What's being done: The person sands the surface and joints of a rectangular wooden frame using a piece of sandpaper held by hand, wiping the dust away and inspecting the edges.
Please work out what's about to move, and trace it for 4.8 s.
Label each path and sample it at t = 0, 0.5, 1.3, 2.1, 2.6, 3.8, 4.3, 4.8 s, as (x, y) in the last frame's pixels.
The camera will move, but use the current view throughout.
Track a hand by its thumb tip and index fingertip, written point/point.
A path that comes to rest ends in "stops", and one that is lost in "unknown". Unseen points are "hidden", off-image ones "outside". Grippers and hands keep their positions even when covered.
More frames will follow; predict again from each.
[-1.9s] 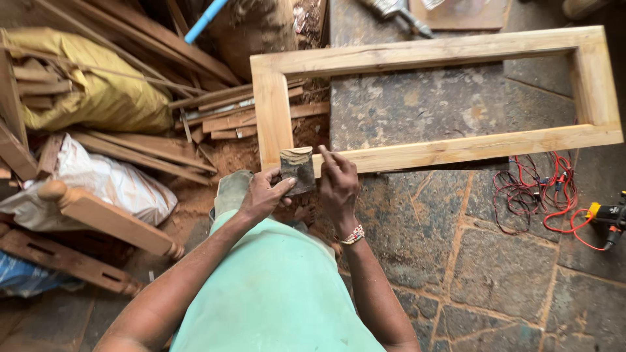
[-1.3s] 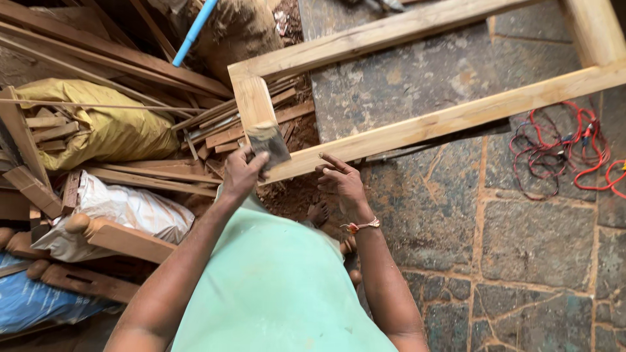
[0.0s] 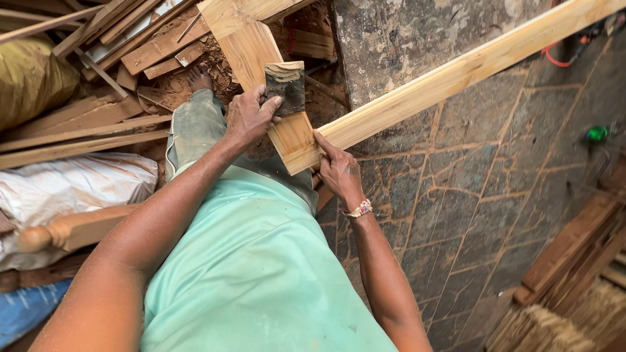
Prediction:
right hand: (326, 156)/(316, 129) (316, 165)/(312, 139) (313, 158)/(315, 128) (304, 159)/(313, 121) (307, 161)/(311, 127) (308, 151)/(308, 131) (305, 162)/(315, 125) (309, 114)/(315, 86)

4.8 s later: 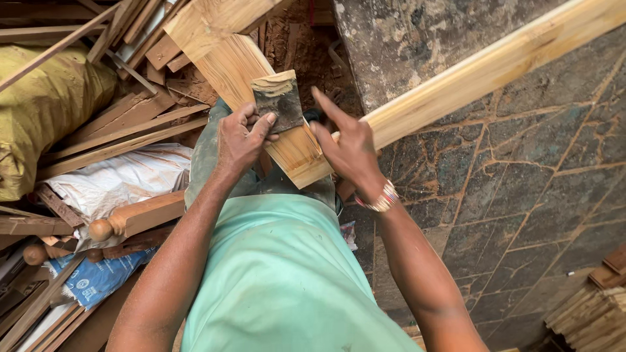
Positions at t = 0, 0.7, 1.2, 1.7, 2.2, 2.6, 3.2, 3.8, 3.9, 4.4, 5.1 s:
dark metal scraper blade with putty: (277, 101) (277, 99) (276, 99) (276, 99) (275, 97) (276, 98) (275, 95) (254, 89) (222, 71) (183, 79) (148, 111)
left hand: (271, 114)/(271, 113) (270, 111)/(268, 117) (269, 112)/(270, 113) (269, 113)/(268, 119) (268, 110)/(266, 116) (268, 112)/(268, 115) (268, 108)/(266, 116) (247, 102)/(247, 102) (216, 87)/(216, 83) (182, 91)/(180, 91) (151, 123)/(154, 126)
right hand: (311, 129)/(317, 95) (334, 147)/(326, 132) (331, 153)/(324, 142) (322, 160)/(323, 135) (326, 174)/(322, 131) (323, 173)/(322, 132) (324, 175)/(320, 145) (298, 172)/(314, 128) (284, 159)/(305, 114) (257, 188)/(298, 156) (235, 178)/(259, 135)

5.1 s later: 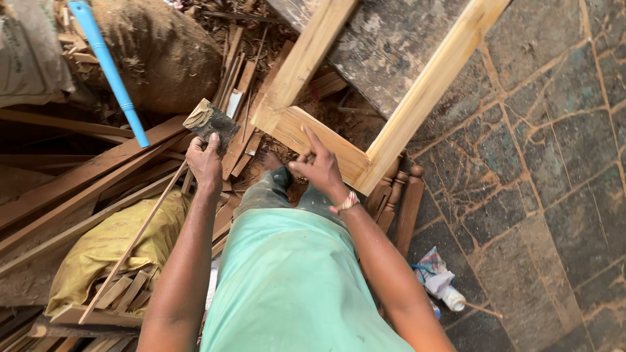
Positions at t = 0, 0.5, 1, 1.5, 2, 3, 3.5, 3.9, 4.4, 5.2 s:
dark metal scraper blade with putty: (211, 123) (210, 130) (208, 121) (212, 117) (228, 103) (224, 101) (222, 103) (222, 108) (220, 106) (281, 114)
left hand: (215, 133)/(217, 136) (213, 139)/(216, 145) (212, 133)/(214, 141) (216, 128)/(216, 133) (229, 116)/(230, 121) (226, 114)/(227, 119) (225, 115)/(225, 118) (224, 121)/(224, 125) (224, 119)/(223, 121) (276, 125)/(275, 121)
right hand: (292, 165)/(307, 121) (274, 140)/(307, 96) (286, 137)/(299, 95) (281, 135)/(303, 100) (278, 138)/(304, 96) (291, 127)/(299, 93) (273, 131)/(301, 100) (256, 124)/(283, 120) (285, 142)/(305, 102) (309, 128)/(307, 106)

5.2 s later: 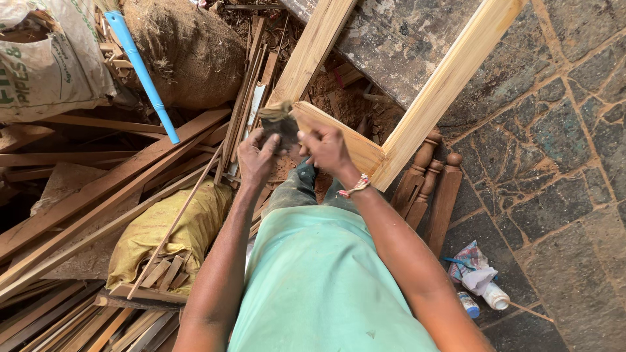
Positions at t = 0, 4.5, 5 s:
right hand: (304, 132)/(299, 111) (266, 139)/(290, 104) (268, 133)/(286, 95)

